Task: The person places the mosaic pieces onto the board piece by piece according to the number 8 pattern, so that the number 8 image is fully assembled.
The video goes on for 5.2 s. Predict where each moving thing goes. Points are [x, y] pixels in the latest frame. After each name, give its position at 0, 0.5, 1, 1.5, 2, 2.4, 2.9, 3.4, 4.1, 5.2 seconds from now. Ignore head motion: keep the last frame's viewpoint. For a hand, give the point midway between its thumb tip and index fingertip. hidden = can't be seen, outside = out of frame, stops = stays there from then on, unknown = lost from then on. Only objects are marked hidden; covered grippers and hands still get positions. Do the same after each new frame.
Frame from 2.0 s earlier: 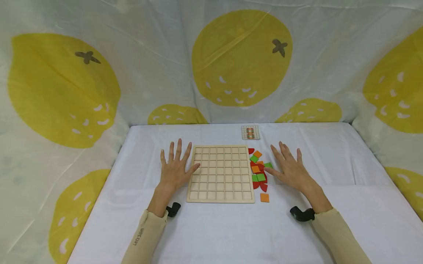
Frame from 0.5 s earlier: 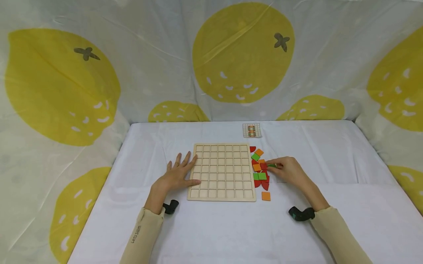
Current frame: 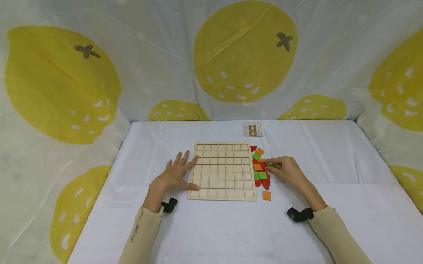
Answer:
red quarter-circle tile: [264, 166] [264, 166] [264, 166] [264, 162] [237, 155] [231, 153] stops
right hand: [261, 167] [261, 167] [260, 168] [261, 164] [233, 156] [227, 153] [226, 152] [225, 152] [251, 158] [261, 163]

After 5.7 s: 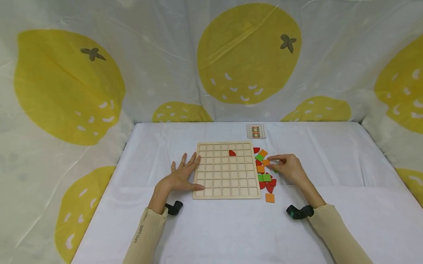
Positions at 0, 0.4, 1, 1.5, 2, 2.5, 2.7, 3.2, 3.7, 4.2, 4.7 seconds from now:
orange square tile: [266, 163] [266, 162] [258, 157] [235, 154] [229, 153] stops
right hand: [264, 164] [265, 163] [256, 159] [231, 155] [225, 153] [225, 152] [224, 152] [222, 153] [229, 154] [249, 158] [257, 160]

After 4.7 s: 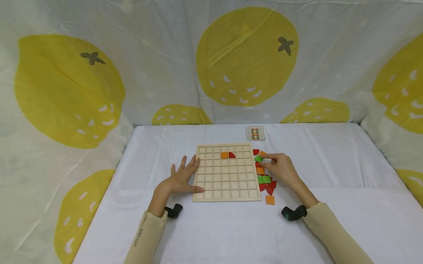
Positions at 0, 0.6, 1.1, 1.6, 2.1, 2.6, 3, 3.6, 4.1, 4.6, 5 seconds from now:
red quarter-circle tile: [258, 165] [258, 165] [259, 165] [258, 166] [259, 167] [259, 166] [259, 166] [243, 158] [225, 156] [218, 156] [218, 156]
right hand: [256, 161] [257, 167] [257, 167] [257, 166] [256, 167] [257, 167] [257, 166] [240, 158] [222, 157] [214, 155] [213, 155]

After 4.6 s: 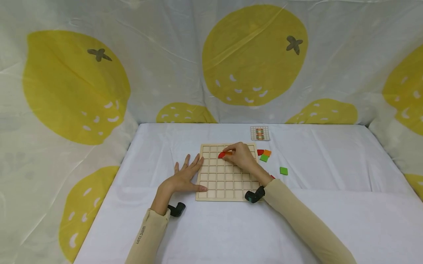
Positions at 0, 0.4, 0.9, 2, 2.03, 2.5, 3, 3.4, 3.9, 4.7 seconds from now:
right hand: [218, 155] [218, 155] [217, 154] [245, 156] [247, 156] [263, 157] [262, 159] [261, 161] [264, 162] [261, 160]

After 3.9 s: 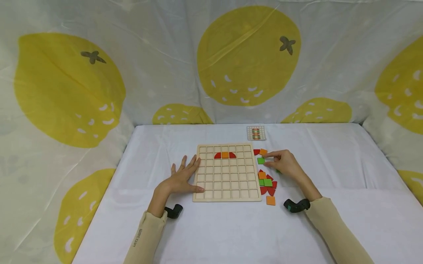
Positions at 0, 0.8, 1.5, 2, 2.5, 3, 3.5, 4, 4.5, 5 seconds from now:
green square tile: [261, 161] [259, 158] [236, 162] [236, 162] stops
right hand: [260, 161] [257, 159] [234, 163] [233, 162] [231, 161] [232, 161] [251, 161] [260, 165] [258, 158] [251, 153]

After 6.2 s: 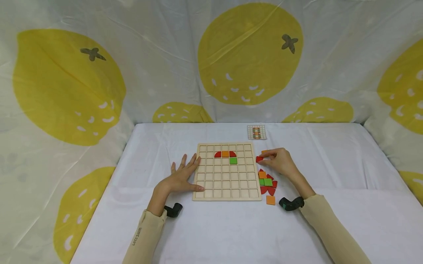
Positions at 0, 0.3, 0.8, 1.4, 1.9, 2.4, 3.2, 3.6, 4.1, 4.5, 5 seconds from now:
red quarter-circle tile: [259, 158] [260, 160] [248, 166] [234, 168] [234, 168] [233, 168] [233, 168] [233, 168] [233, 168] [233, 168] hidden
orange square tile: [264, 153] [264, 153] [264, 153] [264, 153] [264, 153] [264, 153] [264, 153] [266, 153] [262, 157] [255, 158] [231, 168]
right hand: [256, 160] [257, 161] [245, 167] [231, 169] [229, 169] [229, 167] [254, 156] [263, 153] [262, 158] [253, 159] [229, 168]

